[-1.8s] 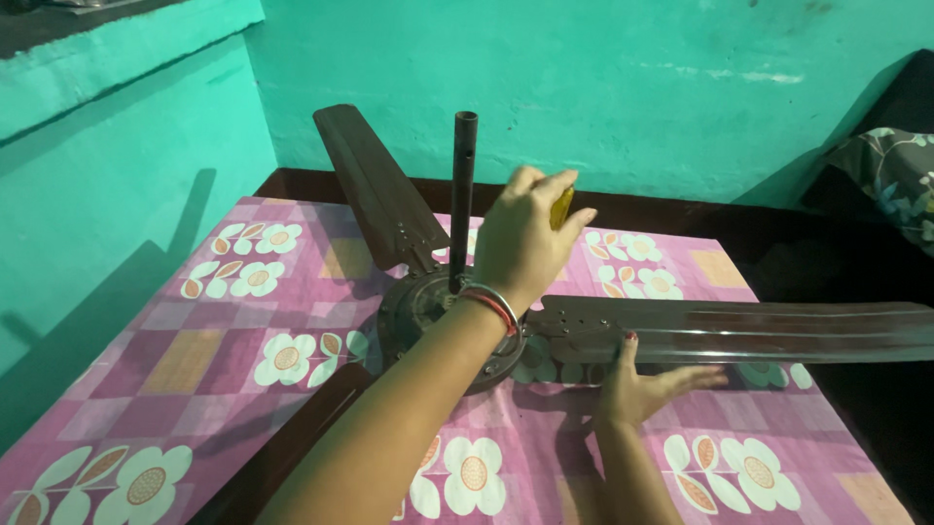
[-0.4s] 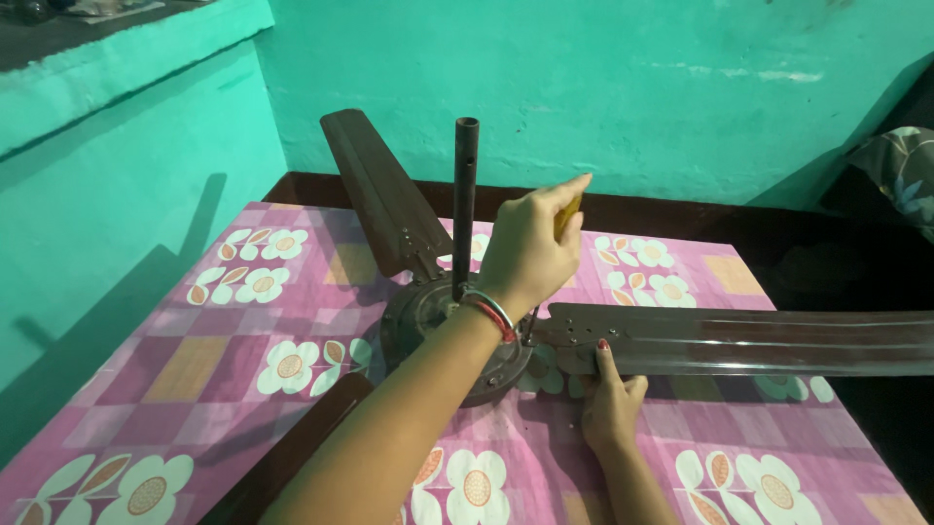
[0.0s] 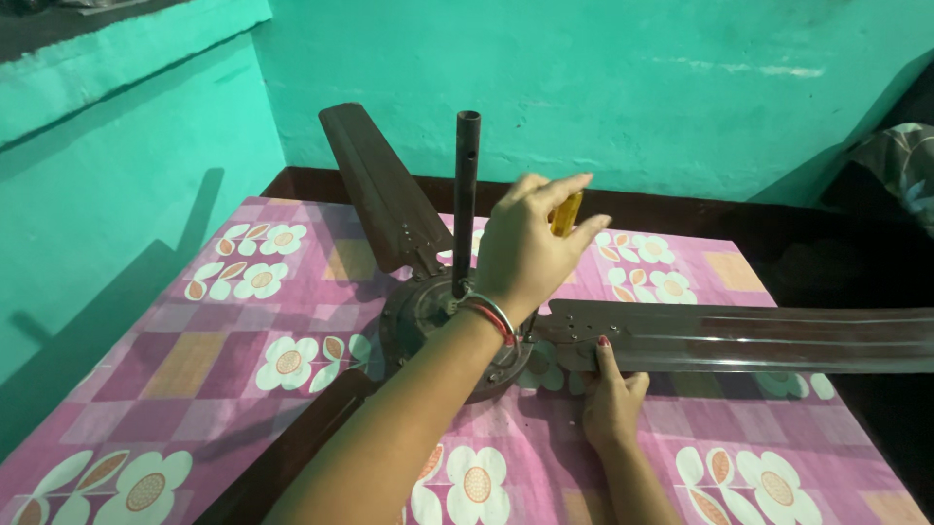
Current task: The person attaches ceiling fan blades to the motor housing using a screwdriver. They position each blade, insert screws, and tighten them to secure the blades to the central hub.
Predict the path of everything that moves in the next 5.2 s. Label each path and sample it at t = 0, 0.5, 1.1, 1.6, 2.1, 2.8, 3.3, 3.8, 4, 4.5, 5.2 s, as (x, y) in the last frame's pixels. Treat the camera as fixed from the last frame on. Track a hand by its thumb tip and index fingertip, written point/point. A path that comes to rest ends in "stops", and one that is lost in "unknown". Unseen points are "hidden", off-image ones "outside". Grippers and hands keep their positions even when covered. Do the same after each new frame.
left hand: (595, 217)/(586, 177) (594, 207)/(592, 168) (584, 216)/(581, 180) (588, 215)/(580, 176) (584, 210)/(587, 169) (581, 216)/(576, 167) (579, 222)/(575, 175) (582, 222)/(579, 173) (583, 222)/(578, 173) (580, 221)/(579, 176) (576, 219)/(582, 169)

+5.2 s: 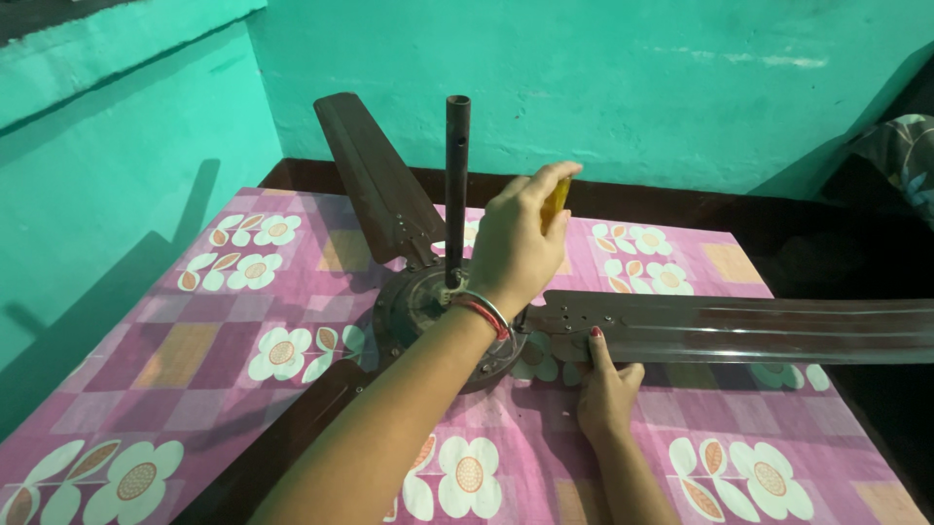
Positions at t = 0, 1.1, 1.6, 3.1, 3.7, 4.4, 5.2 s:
yellow-handled screwdriver: (546, 233) (547, 237) (547, 240) (536, 220) (535, 221) (543, 217) (531, 266)
left hand: (570, 209)/(576, 158) (571, 220)/(566, 164) (568, 216)/(573, 158) (559, 211)/(543, 140) (560, 208)/(540, 145) (561, 209)/(549, 143) (543, 266)/(524, 194)
right hand: (599, 334)/(609, 340) (598, 333)/(604, 334) (599, 335)/(609, 336) (583, 335)/(586, 334) (585, 336)/(585, 332) (586, 338)/(594, 333) (584, 335)/(593, 336)

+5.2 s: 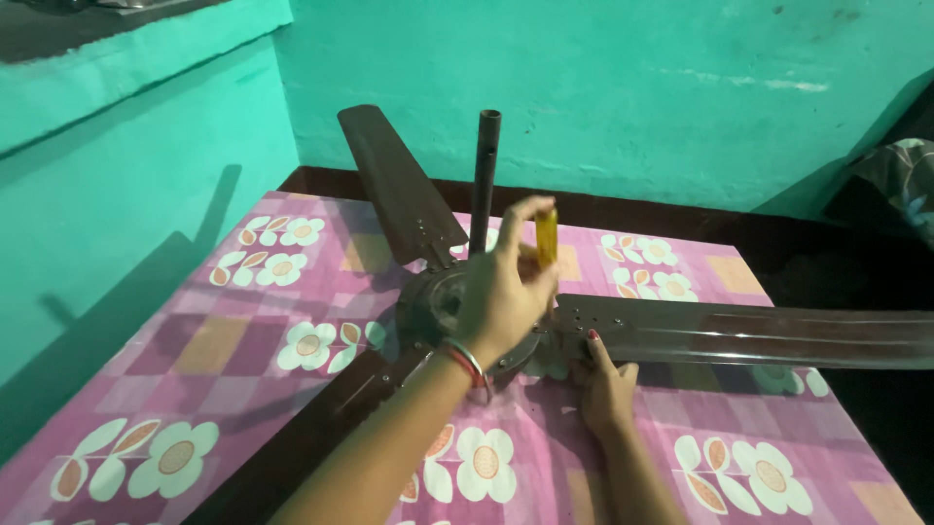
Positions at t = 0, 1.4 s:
yellow-handled screwdriver: (547, 264) (515, 451)
left hand: (559, 264)/(543, 199) (423, 410)/(441, 379)
right hand: (593, 336)/(602, 338) (617, 371)/(600, 378)

